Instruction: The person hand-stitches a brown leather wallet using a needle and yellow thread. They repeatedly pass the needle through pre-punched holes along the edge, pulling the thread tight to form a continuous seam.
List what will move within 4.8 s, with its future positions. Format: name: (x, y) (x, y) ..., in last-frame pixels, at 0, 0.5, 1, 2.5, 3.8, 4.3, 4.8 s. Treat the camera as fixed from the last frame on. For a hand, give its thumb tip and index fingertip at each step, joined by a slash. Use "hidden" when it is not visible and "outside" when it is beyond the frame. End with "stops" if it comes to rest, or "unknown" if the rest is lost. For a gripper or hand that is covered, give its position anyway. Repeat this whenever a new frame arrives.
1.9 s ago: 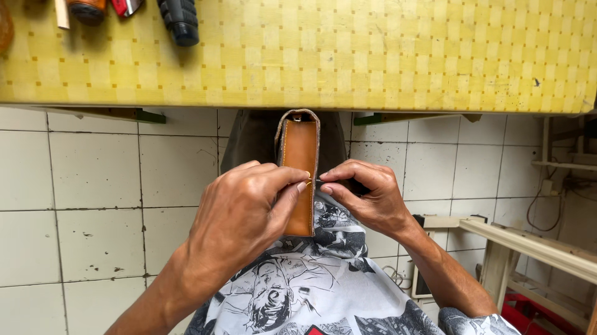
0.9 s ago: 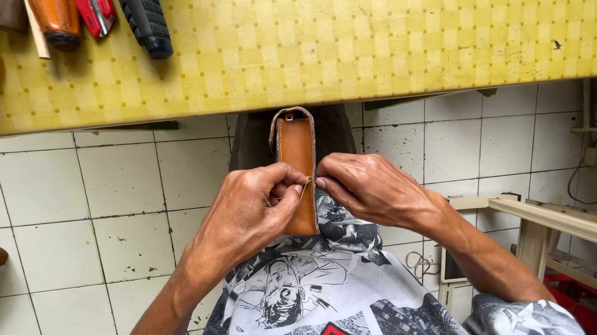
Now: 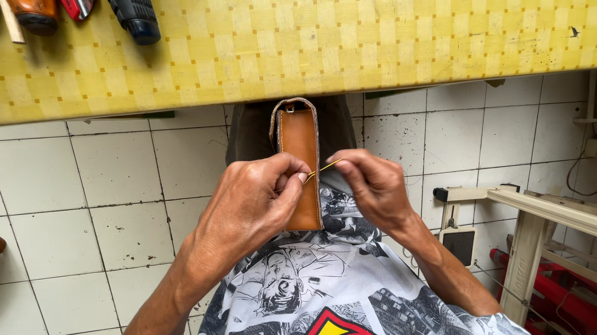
brown leather wallet: (298, 158) (294, 157) (291, 166) (272, 166) (278, 166) (272, 166) (278, 165)
stitching needle with handle: (341, 161) (362, 146) (349, 180) (313, 182) (442, 155) (335, 178) (325, 177)
yellow thread: (323, 168) (329, 162) (296, 170) (282, 176) (266, 171) (274, 176) (276, 179)
left hand: (301, 177)/(307, 181) (287, 170)/(299, 168) (263, 165)/(275, 160) (250, 167)/(258, 165) (200, 164)/(200, 152) (265, 189)/(261, 163) (247, 190)/(249, 184)
right hand: (340, 164)/(331, 160) (373, 147)/(354, 148) (356, 179)/(347, 178) (320, 182)/(323, 191) (437, 148)/(438, 148) (315, 190)/(312, 165) (311, 188)/(301, 185)

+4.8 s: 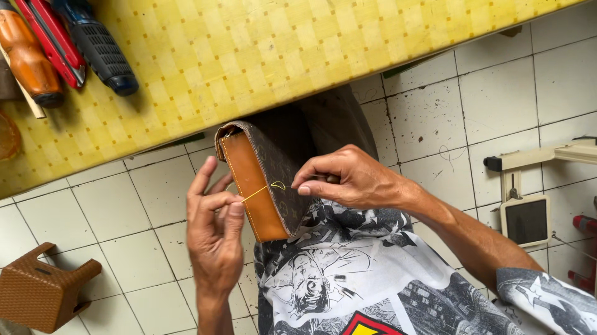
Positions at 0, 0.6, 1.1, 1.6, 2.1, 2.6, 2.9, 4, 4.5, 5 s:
brown leather wallet: (266, 175) (265, 177) (262, 175) (260, 174) (258, 179) (248, 188) (245, 182) (245, 180) (277, 196) (312, 180)
stitching needle with handle: (315, 179) (312, 169) (305, 170) (309, 172) (314, 171) (347, 143) (262, 198) (245, 204) (313, 204) (370, 198)
yellow thread: (261, 190) (259, 188) (261, 188) (264, 183) (214, 210) (214, 210) (214, 210) (214, 210) (214, 210) (306, 215)
left hand: (239, 204)/(241, 198) (253, 196)/(246, 177) (256, 187)/(255, 179) (252, 182)/(260, 174) (180, 204)/(151, 190) (248, 217)/(231, 192) (240, 216)/(225, 191) (243, 216)/(226, 190) (289, 220)/(283, 196) (330, 213)/(321, 194)
right hand: (301, 192)/(294, 190) (294, 180)/(291, 174) (291, 180)/(287, 176) (294, 176)/(287, 180) (298, 184)/(296, 179) (346, 153)/(340, 137) (275, 209)/(258, 195) (263, 212)/(245, 201) (331, 211)/(311, 202) (366, 204)/(363, 198)

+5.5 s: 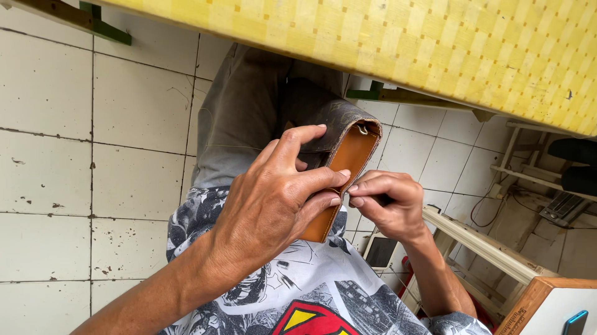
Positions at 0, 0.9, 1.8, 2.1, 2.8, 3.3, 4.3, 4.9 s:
brown leather wallet: (336, 156) (310, 150) (314, 135) (314, 132) (319, 139) (321, 136) (300, 138) (303, 137)
stitching needle with handle: (359, 194) (343, 168) (344, 157) (343, 157) (337, 156) (336, 152) (344, 162) (332, 158)
yellow thread: (334, 190) (314, 165) (325, 156) (322, 157) (329, 164) (330, 159) (311, 148) (301, 145)
left hand: (337, 194)/(341, 176) (294, 174)/(287, 163) (309, 155)/(314, 152) (307, 165)/(314, 152) (312, 155)/(321, 161) (316, 150)/(320, 154) (264, 129)/(277, 127) (259, 126)/(273, 126)
right hand: (353, 199)/(352, 192) (333, 176)/(336, 167) (336, 163)/(337, 155) (336, 163)/(338, 156) (341, 160)/(347, 166) (340, 158)/(339, 159) (348, 166)/(345, 161) (331, 161)/(328, 156)

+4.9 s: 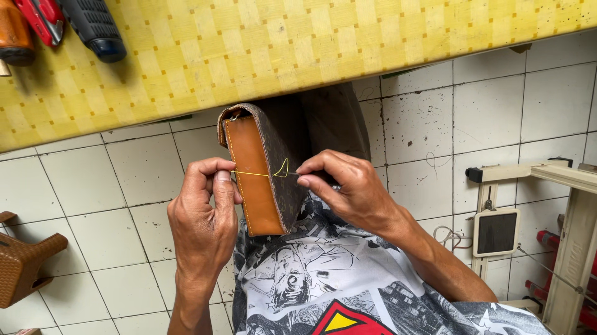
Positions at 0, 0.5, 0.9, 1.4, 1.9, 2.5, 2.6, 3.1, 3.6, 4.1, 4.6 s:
brown leather wallet: (262, 167) (261, 168) (260, 169) (261, 167) (253, 173) (247, 172) (247, 172) (245, 165) (248, 167) (236, 176) (236, 173)
stitching needle with handle: (303, 174) (298, 174) (289, 176) (436, 137) (295, 174) (297, 175) (291, 172) (285, 175) (306, 161) (417, 139) (226, 203)
yellow thread: (266, 174) (264, 175) (262, 176) (252, 190) (246, 197) (224, 188) (230, 184) (239, 176) (194, 206) stops
left hand: (220, 173)/(233, 168) (219, 174)/(232, 169) (218, 174)/(231, 169) (208, 218)/(220, 224) (205, 234)/(215, 241) (192, 191)/(198, 186) (228, 194)/(219, 171) (224, 178)/(235, 169) (170, 181)/(155, 162) (224, 215)/(203, 186) (221, 217)/(200, 186)
right hand: (302, 177)/(299, 174) (301, 179)/(299, 177) (290, 181)/(287, 180) (460, 103)/(460, 113) (275, 181)/(284, 177) (284, 174)/(281, 170) (278, 161)/(276, 163) (285, 168)/(262, 166) (294, 166)/(282, 162) (419, 146)/(413, 137) (245, 215)/(228, 199)

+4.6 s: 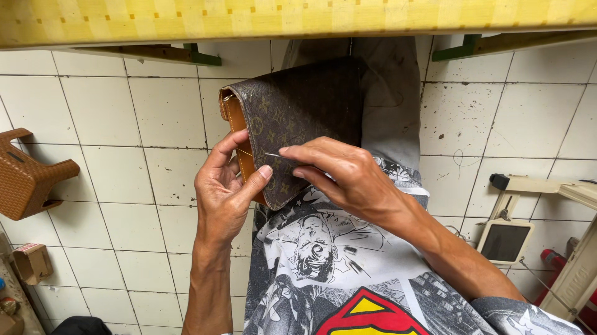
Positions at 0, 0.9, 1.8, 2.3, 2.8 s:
brown leather wallet: (291, 126) (310, 148) (377, 148) (365, 146) (367, 141)
stitching needle with handle: (280, 155) (337, 172) (416, 186) (401, 182) (412, 169)
yellow thread: (244, 152) (244, 152) (371, 188) (351, 185) (360, 171)
left hand: (268, 170)/(249, 132) (310, 184)/(311, 151) (384, 191)/(391, 171) (366, 191)/(375, 171) (371, 177)/(365, 157)
right hand: (298, 172)/(284, 151) (354, 187)/(336, 171) (416, 191)/(415, 187) (401, 186)/(403, 183) (403, 174)/(413, 166)

